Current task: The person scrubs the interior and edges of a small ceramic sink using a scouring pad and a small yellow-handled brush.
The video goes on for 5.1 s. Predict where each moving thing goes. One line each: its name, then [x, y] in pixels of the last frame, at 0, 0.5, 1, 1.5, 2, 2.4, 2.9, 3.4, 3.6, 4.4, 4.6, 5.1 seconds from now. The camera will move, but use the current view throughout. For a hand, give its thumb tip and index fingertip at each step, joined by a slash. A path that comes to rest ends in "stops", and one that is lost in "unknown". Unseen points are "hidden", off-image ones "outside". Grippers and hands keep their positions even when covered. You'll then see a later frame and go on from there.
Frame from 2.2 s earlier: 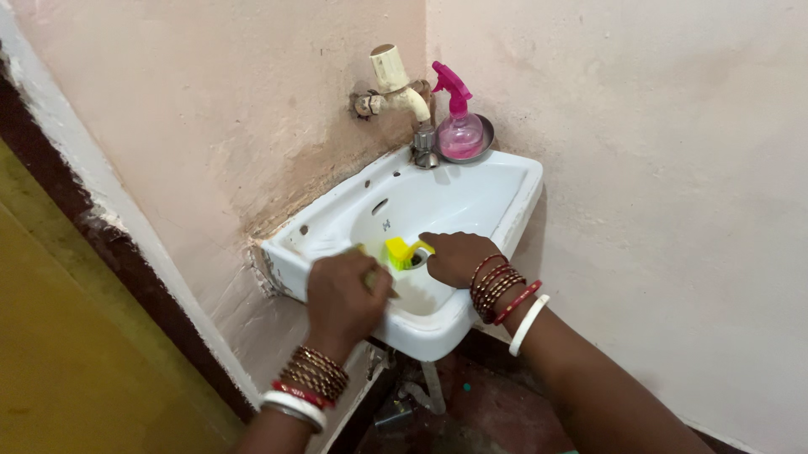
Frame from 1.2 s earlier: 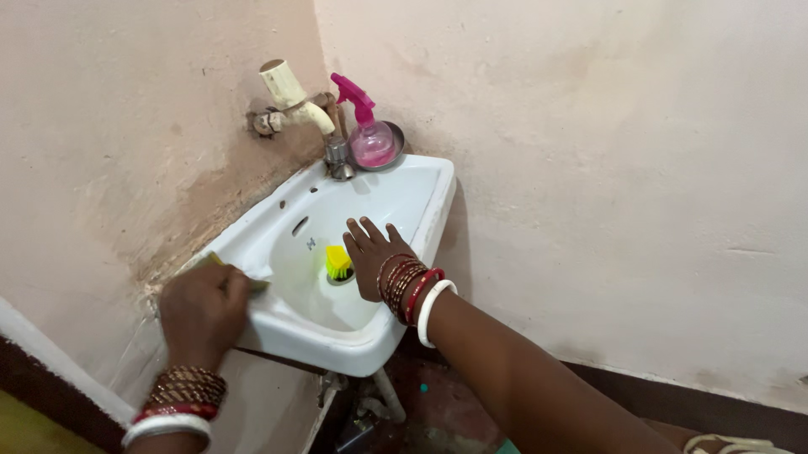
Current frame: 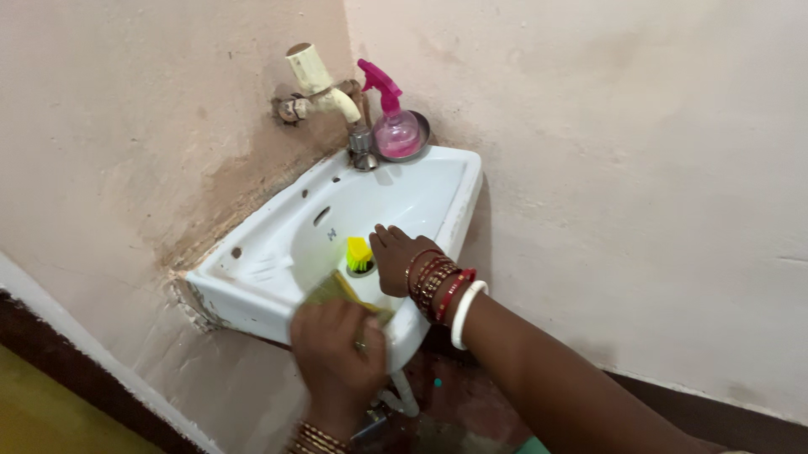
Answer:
green and yellow scouring pad: [341, 300] [231, 267] [222, 268] [212, 244] [249, 271] [280, 224] [272, 247] [259, 281] [257, 273] [312, 297] [319, 293] [341, 307]
left hand: [373, 323]/[364, 327] [258, 289]/[253, 268] [253, 271]/[239, 250] [259, 252]/[251, 236] [310, 285]/[303, 293] [314, 252]/[309, 231] [299, 285]/[284, 298] [248, 266]/[270, 283] [244, 265]/[262, 286] [308, 292]/[324, 306] [314, 283]/[323, 301] [333, 300]/[335, 315]
right hand: [392, 268]/[375, 233] [393, 273]/[375, 238] [391, 276]/[374, 240] [393, 279]/[375, 242] [390, 274]/[373, 241] [392, 274]/[370, 243] [390, 272]/[369, 244] [389, 272]/[369, 253] [389, 270]/[369, 248] [392, 269]/[374, 247] [395, 268]/[377, 248] [394, 263]/[391, 253]

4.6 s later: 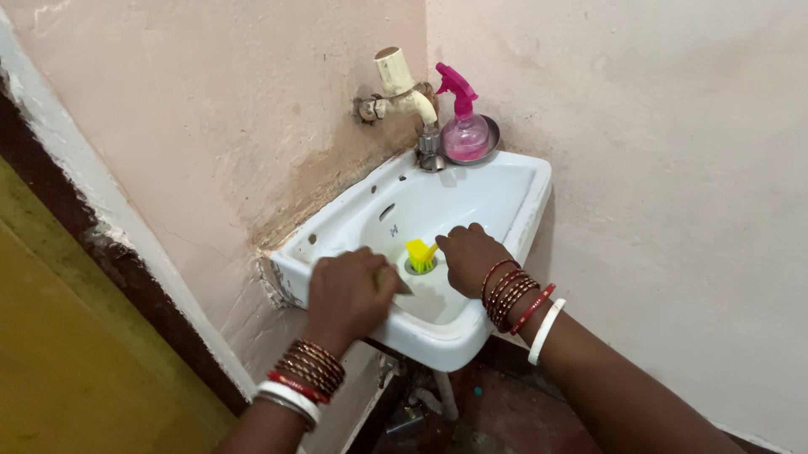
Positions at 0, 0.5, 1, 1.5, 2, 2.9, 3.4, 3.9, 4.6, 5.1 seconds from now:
green and yellow scouring pad: [391, 280] [411, 296] [352, 267] [302, 257] [326, 247] [431, 211] [424, 212] [454, 213] [455, 299] [447, 302]
small yellow scrub brush: [422, 253] [422, 255] [414, 259] [412, 258] [414, 258] [424, 256] [446, 249] [405, 250] [406, 274] [405, 271]
left hand: [389, 270]/[394, 289] [405, 288]/[404, 303] [350, 259]/[351, 272] [364, 252]/[354, 255] [378, 273]/[361, 257] [372, 217]/[394, 222] [404, 216]/[444, 234] [405, 251]/[403, 256] [385, 285]/[385, 283] [386, 282]/[386, 281]
right hand: [459, 265]/[442, 245] [459, 260]/[455, 251] [446, 260]/[441, 242] [449, 262]/[439, 243] [448, 263]/[439, 244] [446, 220]/[444, 211] [448, 215]/[440, 216] [483, 226]/[484, 209] [463, 287]/[458, 283] [449, 299]/[446, 283]

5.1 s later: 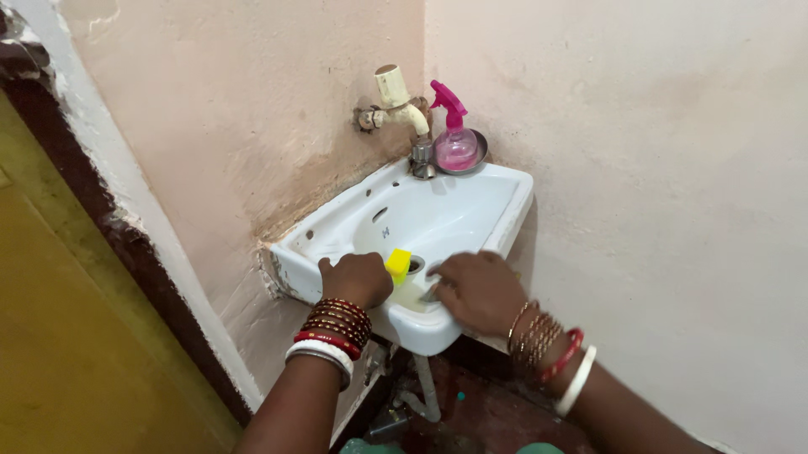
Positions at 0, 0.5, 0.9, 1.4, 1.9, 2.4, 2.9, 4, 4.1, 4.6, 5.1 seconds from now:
green and yellow scouring pad: [433, 291] [451, 276] [437, 293] [440, 282] [429, 311] [440, 288] [451, 266] [438, 292] [440, 289] [429, 300] [424, 300]
small yellow scrub brush: [396, 265] [400, 264] [397, 265] [390, 263] [391, 264] [393, 265] [396, 264] [398, 261] [396, 253] [381, 246] [384, 247]
left hand: [378, 274]/[378, 274] [380, 277]/[380, 279] [380, 276]/[380, 279] [376, 267]/[372, 264] [379, 265]/[374, 264] [380, 266]/[375, 264] [381, 266]/[376, 254] [381, 266]/[375, 251] [375, 259]/[373, 242] [356, 250]/[359, 233] [362, 249]/[357, 247]
right hand: [435, 288]/[433, 276] [464, 257]/[464, 276] [452, 280]/[449, 284] [447, 261]/[451, 275] [423, 296]/[445, 300] [394, 296]/[421, 309] [458, 251]/[459, 259] [449, 270]/[451, 280] [449, 269]/[451, 279] [442, 285]/[438, 293] [417, 298]/[421, 303]

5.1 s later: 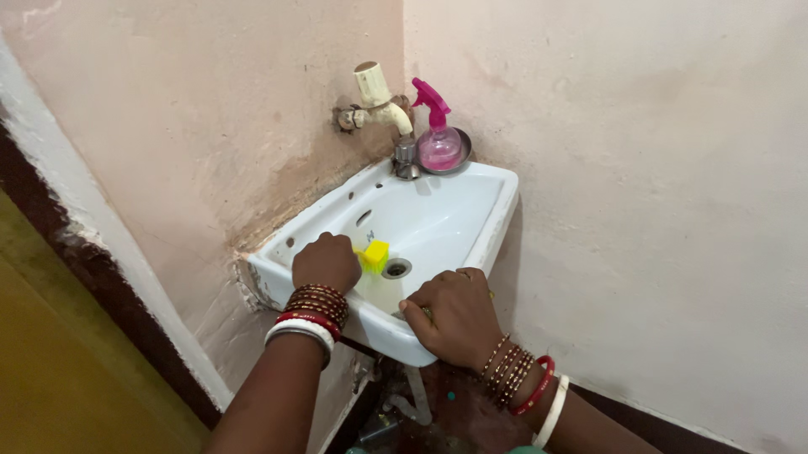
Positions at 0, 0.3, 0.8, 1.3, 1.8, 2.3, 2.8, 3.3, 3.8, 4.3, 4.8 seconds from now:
green and yellow scouring pad: [417, 311] [428, 287] [435, 289] [448, 277] [439, 281] [421, 303] [407, 305] [426, 306] [455, 261] [434, 317] [407, 317]
small yellow scrub brush: [372, 256] [387, 271] [383, 253] [391, 250] [394, 264] [381, 261] stops
left hand: [349, 258]/[344, 256] [367, 268]/[360, 264] [369, 262]/[365, 256] [370, 264]/[364, 256] [367, 269]/[366, 262] [367, 264]/[370, 262] [369, 264]/[368, 258] [366, 266]/[368, 261] [366, 266]/[369, 263] [372, 265]/[370, 250] [370, 268]/[373, 263]
right hand: [410, 309]/[413, 314] [439, 274]/[436, 280] [451, 279]/[439, 290] [469, 270]/[440, 282] [454, 287]/[445, 283] [439, 290]/[430, 294] [423, 318]/[409, 294] [445, 294]/[430, 301] [476, 254]/[461, 264] [415, 365]/[412, 334] [415, 341]/[403, 320]

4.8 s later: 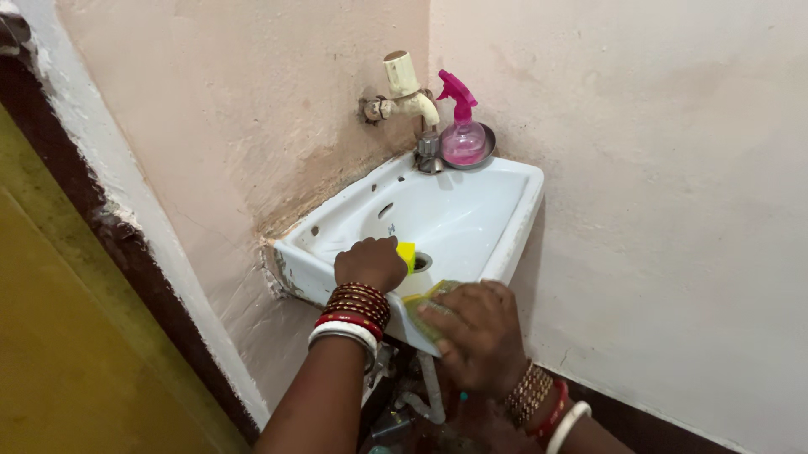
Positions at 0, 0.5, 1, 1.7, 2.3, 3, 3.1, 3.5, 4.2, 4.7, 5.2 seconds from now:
green and yellow scouring pad: [432, 308] [453, 292] [493, 232] [485, 246] [473, 273] [373, 211] [362, 228] [367, 226] [410, 197] [373, 203] [400, 196]
small yellow scrub brush: [405, 255] [407, 254] [407, 254] [412, 255] [404, 252] [401, 250] [401, 254] [404, 251] [405, 238] [395, 256] [404, 244]
left hand: [393, 259]/[395, 255] [390, 259]/[393, 255] [393, 259]/[397, 257] [391, 259]/[393, 255] [393, 259]/[390, 256] [396, 262]/[392, 255] [398, 266]/[389, 258] [394, 269]/[393, 254] [390, 264]/[389, 247] [389, 264]/[388, 254] [379, 261]/[384, 237]
right hand: [440, 332]/[427, 311] [464, 312]/[449, 305] [516, 229]/[497, 239] [497, 234]/[491, 245] [470, 256]/[480, 272] [359, 217]/[367, 210] [359, 235]/[361, 222] [372, 236]/[371, 225] [399, 221]/[399, 200] [369, 220]/[358, 190] [376, 223]/[383, 181]

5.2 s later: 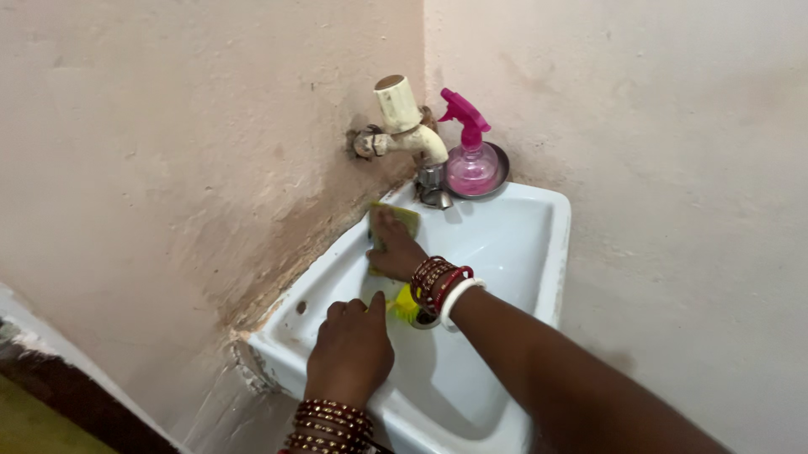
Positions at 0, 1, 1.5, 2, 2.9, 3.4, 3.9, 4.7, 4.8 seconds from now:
green and yellow scouring pad: [393, 228] [374, 237] [402, 229] [408, 277] [487, 385] [509, 283] [562, 287] [484, 340] [484, 326]
small yellow scrub brush: [401, 304] [381, 297] [395, 295] [404, 303] [428, 309] [420, 315] [408, 312] [399, 321] [403, 319]
left hand: [372, 332]/[377, 295] [372, 328]/[371, 295] [368, 326]/[363, 294] [370, 321]/[365, 304] [380, 321]/[372, 313] [383, 326]/[377, 315] [393, 320]/[378, 317] [386, 330]/[384, 324] [385, 331]/[385, 324]
right hand: [367, 263]/[372, 212] [341, 266]/[368, 220] [379, 269]/[389, 222] [412, 282]/[428, 273] [476, 437]/[440, 409] [525, 274]/[508, 289] [479, 340]/[488, 331] [484, 335]/[496, 329] [494, 322]/[503, 316]

